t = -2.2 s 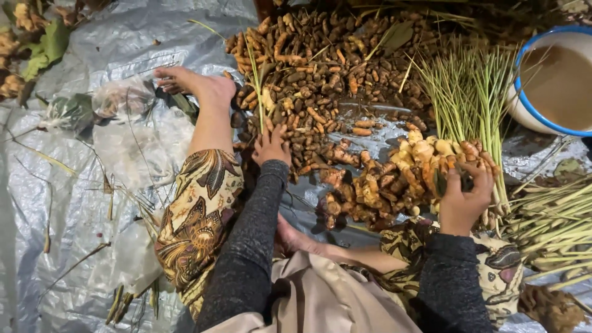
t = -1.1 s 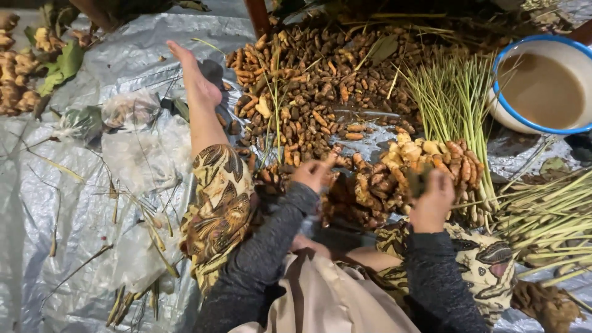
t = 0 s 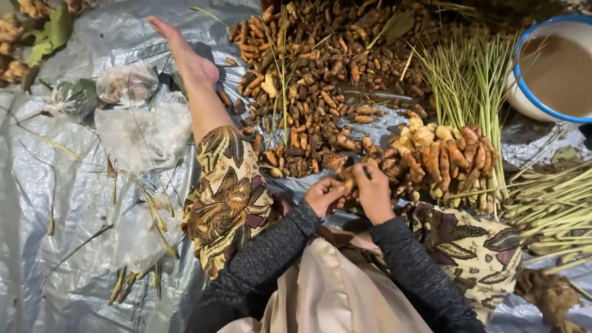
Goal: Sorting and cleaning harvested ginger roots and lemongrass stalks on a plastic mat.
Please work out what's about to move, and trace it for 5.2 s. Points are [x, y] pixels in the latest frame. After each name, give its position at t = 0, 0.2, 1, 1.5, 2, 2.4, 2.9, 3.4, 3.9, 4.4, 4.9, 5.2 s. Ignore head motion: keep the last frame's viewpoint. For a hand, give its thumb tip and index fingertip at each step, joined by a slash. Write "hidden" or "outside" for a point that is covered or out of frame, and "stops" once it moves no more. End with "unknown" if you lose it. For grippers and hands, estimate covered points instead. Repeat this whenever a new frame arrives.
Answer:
dark green scouring pad: [364, 174] [355, 181] [360, 180] [357, 182] [362, 172] [360, 179] [349, 186] [364, 186] [334, 182] [434, 162] [479, 159] [484, 165]
orange turmeric root: [345, 186] [344, 177] [343, 185] [334, 179] [345, 187] [341, 190] [337, 192] [341, 191] [329, 184] [438, 155] [482, 148] [484, 148]
left hand: [343, 186]/[342, 186] [336, 176]/[339, 180] [341, 181]/[342, 192] [333, 178]/[337, 171] [341, 182]/[342, 183] [343, 187]/[337, 191] [342, 190]/[342, 184] [340, 193]/[342, 180] [326, 182]/[331, 159] [310, 176]/[319, 167] [317, 183]/[322, 173] [308, 177]/[314, 170]
right hand: [359, 165]/[355, 171] [358, 172]/[353, 172] [363, 169]/[356, 177] [349, 180]/[349, 182] [363, 170]/[360, 182] [354, 173]/[354, 183] [346, 181]/[344, 170] [352, 180]/[356, 181] [332, 189]/[337, 184] [413, 157]/[423, 157] [468, 154]/[479, 155] [473, 157]/[486, 158]

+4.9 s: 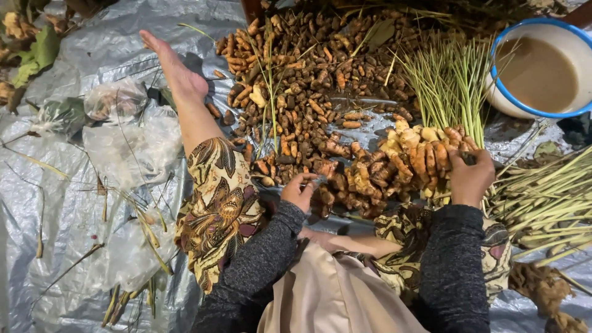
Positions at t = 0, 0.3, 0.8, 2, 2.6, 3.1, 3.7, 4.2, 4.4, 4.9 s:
dark green scouring pad: [466, 158] [472, 164] [467, 167] [418, 170] [343, 177] [354, 184] [346, 187] [349, 187] [343, 193] [363, 179]
orange turmeric root: hidden hidden hidden [290, 151] [328, 184] [338, 186] [330, 178] [329, 175] [321, 172] [346, 195]
left hand: [310, 188]/[315, 178] [301, 182]/[307, 175] [289, 162]/[289, 137] [290, 159]/[285, 150] [339, 193]/[337, 181] [334, 190]/[337, 181] [328, 183]/[337, 177] [328, 183]/[331, 178] [324, 181]/[329, 179] [341, 201]/[349, 196]
right hand: [455, 154]/[466, 154] [460, 157]/[472, 158] [490, 152]/[484, 152] [437, 163]/[418, 155] [342, 179]/[342, 162] [355, 175]/[351, 169] [348, 176]/[346, 175] [339, 184]/[342, 186] [342, 183]/[339, 181] [363, 169]/[360, 172]

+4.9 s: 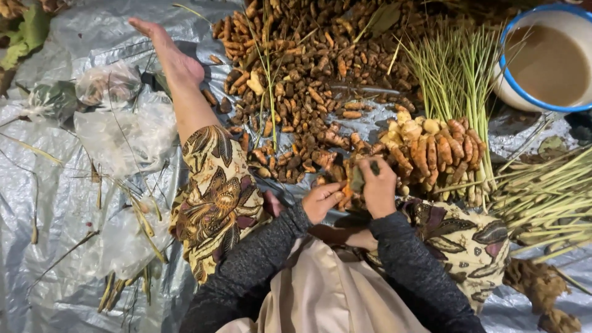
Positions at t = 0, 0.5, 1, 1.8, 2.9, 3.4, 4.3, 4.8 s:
dark green scouring pad: [364, 174] [366, 172] [352, 175] [457, 120] [437, 122] [440, 124] [416, 149] [334, 165]
orange turmeric root: [347, 190] [344, 179] [336, 181] [440, 120] [429, 130] [430, 132] [438, 125] [438, 125]
orange turmeric root: hidden hidden hidden hidden hidden [261, 152] [277, 139] [321, 171]
left hand: [341, 196]/[349, 190] [335, 183]/[337, 175] [335, 182]/[335, 181] [276, 146]/[283, 146] [283, 154]/[286, 150] [261, 151]/[266, 147] [283, 139]/[274, 127] [326, 171]/[329, 168]
right hand: [364, 163]/[361, 166] [369, 162]/[367, 166] [355, 169]/[350, 171] [447, 126]/[453, 116] [438, 124]/[435, 121] [441, 128]/[439, 121] [433, 142]/[429, 134] [335, 162]/[339, 158]

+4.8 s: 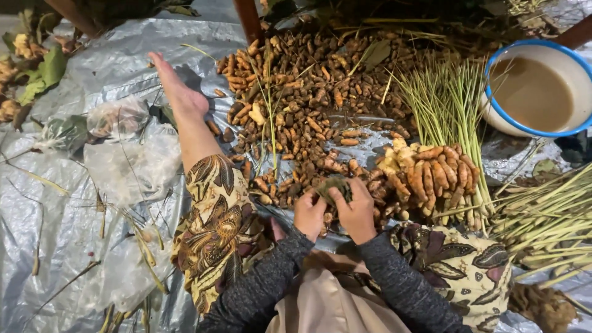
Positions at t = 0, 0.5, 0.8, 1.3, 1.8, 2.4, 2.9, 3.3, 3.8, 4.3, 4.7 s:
dark green scouring pad: [333, 190] [347, 191] [349, 196] [353, 195] [337, 203] [345, 191] [346, 189] [339, 195] [343, 193] stops
orange turmeric root: [321, 195] [329, 193] [330, 194] [336, 197] [324, 208] [330, 200] [333, 199] [325, 201] stops
left hand: [325, 195]/[329, 192] [331, 193]/[333, 188] [325, 190]/[326, 187] [336, 201]/[339, 209] [327, 197]/[330, 203] [329, 196]/[331, 202] [331, 198]/[338, 201] [326, 196]/[327, 193] [328, 195]/[327, 193] [326, 194]/[327, 194] [332, 197]/[328, 196]
right hand: [334, 186]/[337, 183] [350, 187]/[350, 183] [342, 195]/[345, 189] [346, 196]/[346, 192] [338, 200]/[344, 194] [344, 191]/[346, 192] [342, 185]/[356, 185] [332, 200]/[339, 192] [338, 196]/[344, 193] [339, 198]/[345, 189] [340, 195]/[346, 188]

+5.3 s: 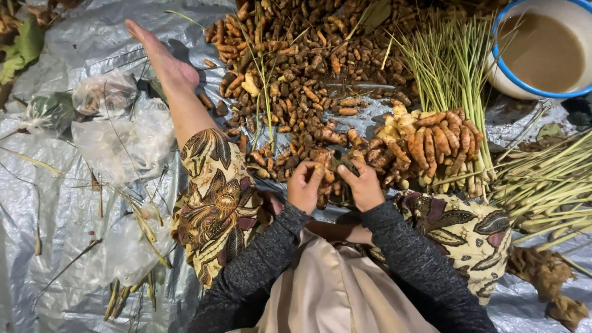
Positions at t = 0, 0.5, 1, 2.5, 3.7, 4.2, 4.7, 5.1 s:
dark green scouring pad: [346, 166] [338, 173] [340, 174] [338, 173] [457, 119] [473, 113] [413, 148] [343, 168]
orange turmeric root: [326, 174] [324, 178] [324, 174] [324, 180] [450, 125] [447, 125] [443, 120] [443, 120]
orange turmeric root: hidden hidden hidden hidden hidden hidden [281, 146] [303, 155]
long thin lemongrass stalk: [267, 97] [267, 97] [267, 97] [267, 97] [267, 97] [267, 97] [247, 99] [250, 99]
left hand: [322, 169]/[321, 166] [328, 176]/[325, 171] [326, 177]/[324, 173] [321, 172]/[327, 175] [255, 159]/[254, 150] [262, 164]/[266, 145] [286, 146]/[274, 141] [298, 151]/[292, 155]
right hand: [338, 170]/[340, 164] [336, 175]/[342, 167] [333, 178]/[343, 167] [326, 181]/[336, 167] [453, 126]/[465, 118] [465, 117]/[472, 111] [411, 145]/[421, 135] [343, 165]/[340, 152]

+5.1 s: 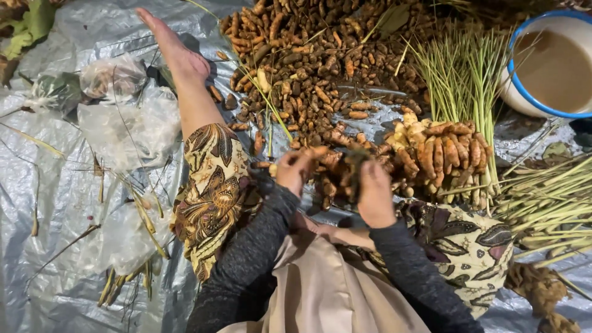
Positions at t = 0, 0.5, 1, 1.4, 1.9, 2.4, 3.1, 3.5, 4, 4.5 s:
dark green scouring pad: [356, 169] [364, 163] [360, 167] [361, 173] [356, 174] [363, 170] [358, 172] [355, 175] [358, 173] [349, 179]
orange turmeric root: [314, 154] [344, 171] [343, 174] [345, 181] [328, 162] [349, 176] [339, 173] [339, 171] [338, 177] [333, 179]
left hand: [309, 149]/[303, 154] [335, 171]/[333, 164] [342, 173]/[341, 169] [349, 183]/[344, 177] [329, 164]/[324, 146] [354, 187]/[343, 165] [341, 176]/[343, 167] [340, 176]/[346, 174] [343, 181]/[340, 177] [340, 181]/[337, 168]
right hand: [357, 167]/[354, 153] [368, 155]/[365, 159] [366, 163]/[364, 166] [360, 171]/[358, 167] [364, 167]/[352, 166] [369, 163]/[363, 173] [354, 173]/[354, 163] [348, 177]/[351, 164] [351, 170]/[356, 168] [338, 181]/[345, 164]

